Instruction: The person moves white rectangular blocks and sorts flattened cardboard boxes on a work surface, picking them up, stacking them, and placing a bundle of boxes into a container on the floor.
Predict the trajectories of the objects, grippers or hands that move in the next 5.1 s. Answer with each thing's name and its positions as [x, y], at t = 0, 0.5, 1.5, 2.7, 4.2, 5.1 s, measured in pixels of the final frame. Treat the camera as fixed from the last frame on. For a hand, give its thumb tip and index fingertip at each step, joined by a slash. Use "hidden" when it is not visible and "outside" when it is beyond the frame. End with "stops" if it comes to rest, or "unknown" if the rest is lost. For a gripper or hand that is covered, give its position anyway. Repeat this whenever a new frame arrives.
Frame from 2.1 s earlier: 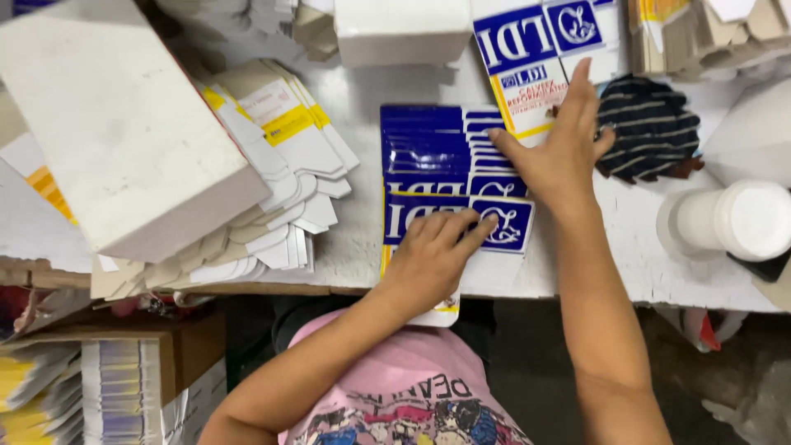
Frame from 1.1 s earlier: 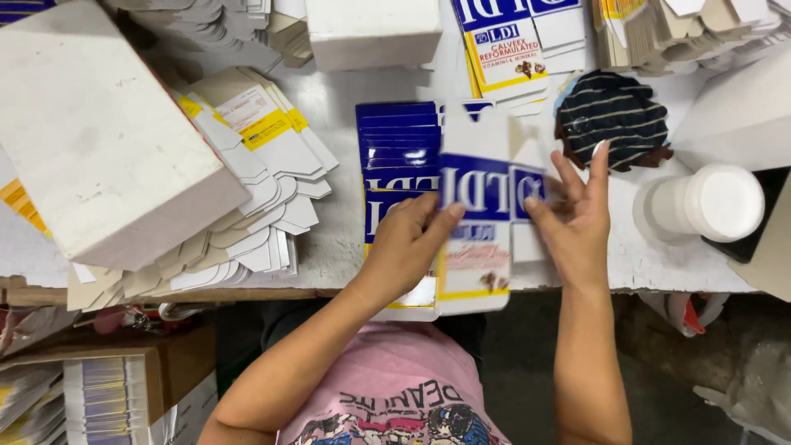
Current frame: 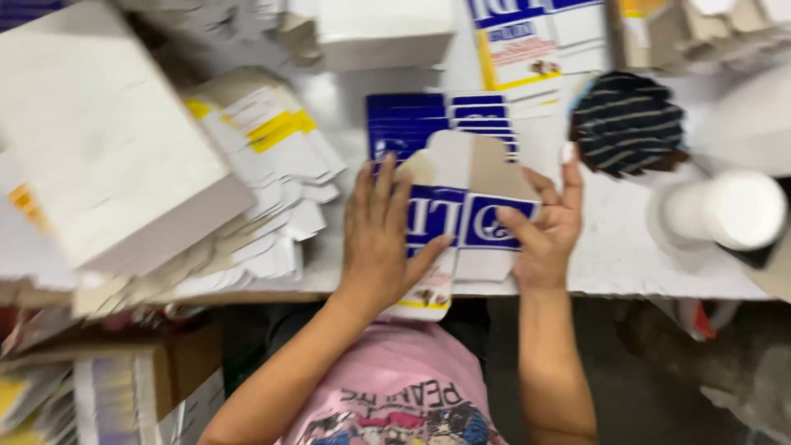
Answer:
blue and white LDI carton: [455, 225] [448, 221] [446, 227] [444, 255] [420, 228] hidden
blue and white LDI carton: [513, 30] [513, 30] [513, 30] [513, 30] outside [426, 239]
left hand: [437, 234]/[399, 172] [437, 243]/[409, 179] [438, 242]/[395, 183] [410, 214]/[408, 212] [440, 246]/[448, 199] [397, 211]/[386, 158]
right hand: [501, 213]/[568, 152] [675, 226]/[723, 205] [526, 207]/[521, 173] [517, 210]/[544, 165] [521, 51]/outside [488, 232]/[503, 144]

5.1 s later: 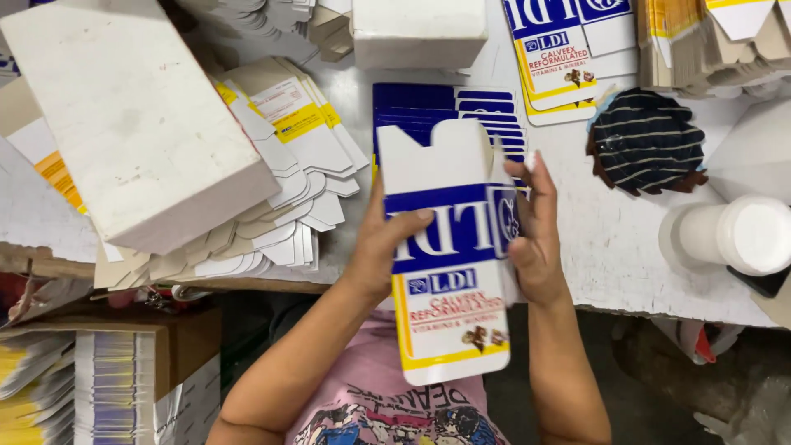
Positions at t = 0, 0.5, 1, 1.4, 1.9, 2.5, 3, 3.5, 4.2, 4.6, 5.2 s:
blue and white LDI carton: [451, 247] [451, 245] [457, 231] [447, 226] [467, 244] [445, 244] [456, 234] [452, 187] stops
blue and white LDI carton: [569, 35] [569, 35] [569, 35] [569, 35] [569, 35] [569, 35] [579, 32] [471, 185] [456, 255] [506, 224] [541, 222]
left hand: [423, 215]/[415, 158] [428, 220]/[421, 191] [450, 239]/[419, 181] [452, 237]/[413, 179] [456, 239]/[440, 206] [423, 198]/[423, 188] [457, 244]/[491, 206] [456, 218]/[464, 200] [425, 207]/[436, 199] [454, 246]/[417, 178] [456, 245]/[426, 178]
right hand: [518, 246]/[537, 156] [505, 221]/[534, 175] [530, 202]/[543, 163] [467, 218]/[465, 174] [561, 215]/[606, 175] [515, 198]/[535, 162] [540, 100]/[627, 42] [525, 289]/[555, 204] [527, 240]/[521, 199] [533, 225]/[602, 175] [706, 251]/[745, 241]

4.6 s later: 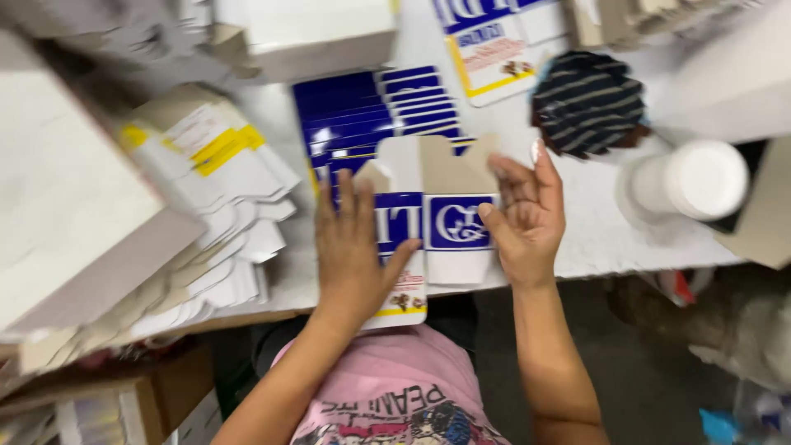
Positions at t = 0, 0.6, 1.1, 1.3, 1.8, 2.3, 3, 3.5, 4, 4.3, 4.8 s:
blue and white LDI carton: [414, 229] [432, 219] [422, 218] [409, 222] [396, 221] [377, 227] [396, 258] [394, 238] [380, 243] hidden hidden
blue and white LDI carton: [497, 31] [497, 31] [497, 31] [497, 31] [497, 31] [497, 31] [497, 31] [497, 31] [505, 25] [430, 245] [424, 285]
left hand: [414, 242]/[359, 181] [415, 240]/[367, 180] [415, 236]/[366, 183] [411, 236]/[363, 182] [411, 236]/[363, 183] [411, 237]/[353, 188] [385, 219]/[378, 219] [416, 247]/[436, 215] [430, 253]/[419, 193] [383, 220]/[407, 224] [372, 200]/[400, 202]
right hand: [487, 208]/[545, 146] [663, 204]/[700, 188] [661, 213]/[662, 188] [511, 193]/[505, 165] [495, 184]/[483, 166] [416, 206]/[390, 189] [484, 203]/[509, 144] [457, 160]/[493, 110] [509, 112]/[587, 25] [494, 261]/[519, 174] [471, 244]/[479, 183]

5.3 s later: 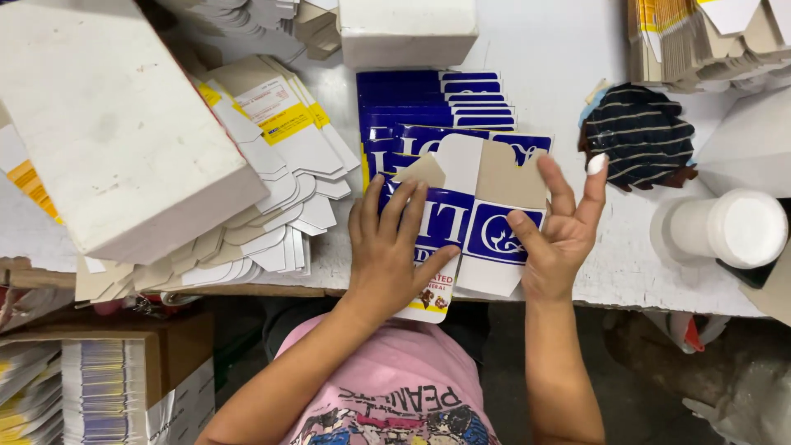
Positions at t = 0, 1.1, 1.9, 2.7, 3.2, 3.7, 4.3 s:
blue and white LDI carton: [460, 229] [450, 225] [449, 250] [439, 227] [439, 226] [441, 230] hidden
blue and white LDI carton: hidden hidden hidden outside outside [586, 366] [463, 231]
left hand: [455, 250]/[422, 188] [454, 242]/[407, 180] [414, 201]/[406, 183] [468, 237]/[483, 209] [470, 237]/[480, 207] [418, 210]/[462, 163] [404, 222]/[434, 184]
right hand: [510, 213]/[590, 159] [447, 205]/[441, 175] [529, 193]/[566, 166] [682, 30]/outside [752, 29]/outside [718, 250]/[721, 184] [535, 225]/[610, 148]

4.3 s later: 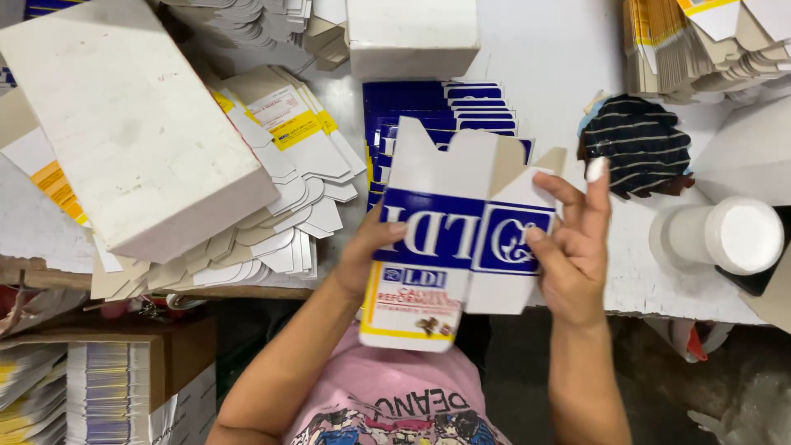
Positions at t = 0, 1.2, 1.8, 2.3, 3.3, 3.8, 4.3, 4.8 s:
blue and white LDI carton: [457, 237] [453, 224] [452, 228] [452, 224] [461, 260] [435, 235] stops
left hand: [399, 228]/[428, 191] [450, 249]/[413, 178] [447, 251]/[413, 184] [449, 245]/[411, 177] [439, 225]/[438, 219] [450, 255]/[477, 220] [441, 241]/[476, 210] [465, 253]/[477, 215]
right hand: [528, 231]/[599, 156] [682, 252]/[729, 234] [740, 263]/[765, 249] [543, 212]/[539, 186] [552, 223]/[589, 179] [498, 192]/[541, 158] [690, 19]/outside [744, 14]/outside

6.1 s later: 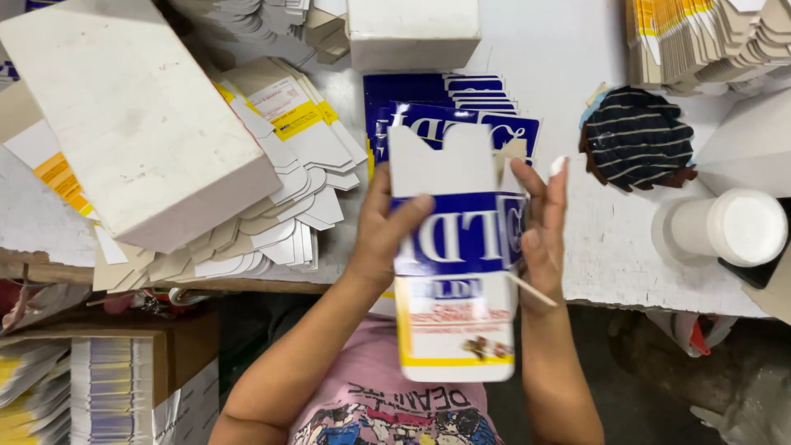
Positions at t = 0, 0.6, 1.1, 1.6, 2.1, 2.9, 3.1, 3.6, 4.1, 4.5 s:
blue and white LDI carton: [460, 247] [453, 225] [455, 224] [461, 228] [439, 249] [447, 236] [438, 234] [463, 228] [475, 216] [480, 265]
stack of flattened blue LDI cartons: [445, 111] [445, 111] [445, 111] [445, 111] [445, 111] [445, 111] [445, 111] [466, 182] [451, 194] [440, 253]
left hand: [425, 201]/[419, 166] [452, 244]/[409, 174] [452, 244]/[411, 181] [448, 241]/[412, 197] [426, 193]/[416, 193] [457, 234]/[485, 208] [458, 220]/[469, 164] [471, 219]/[477, 85] [482, 195]/[446, 69] [483, 263]/[468, 146]
right hand: [516, 229]/[558, 154] [516, 214]/[569, 161] [547, 202]/[533, 171] [512, 216]/[531, 169] [511, 212]/[527, 176] [536, 197]/[577, 156] [572, 203]/[628, 163] [617, 184]/[644, 178] [501, 176]/[565, 109] [523, 225]/[533, 181]

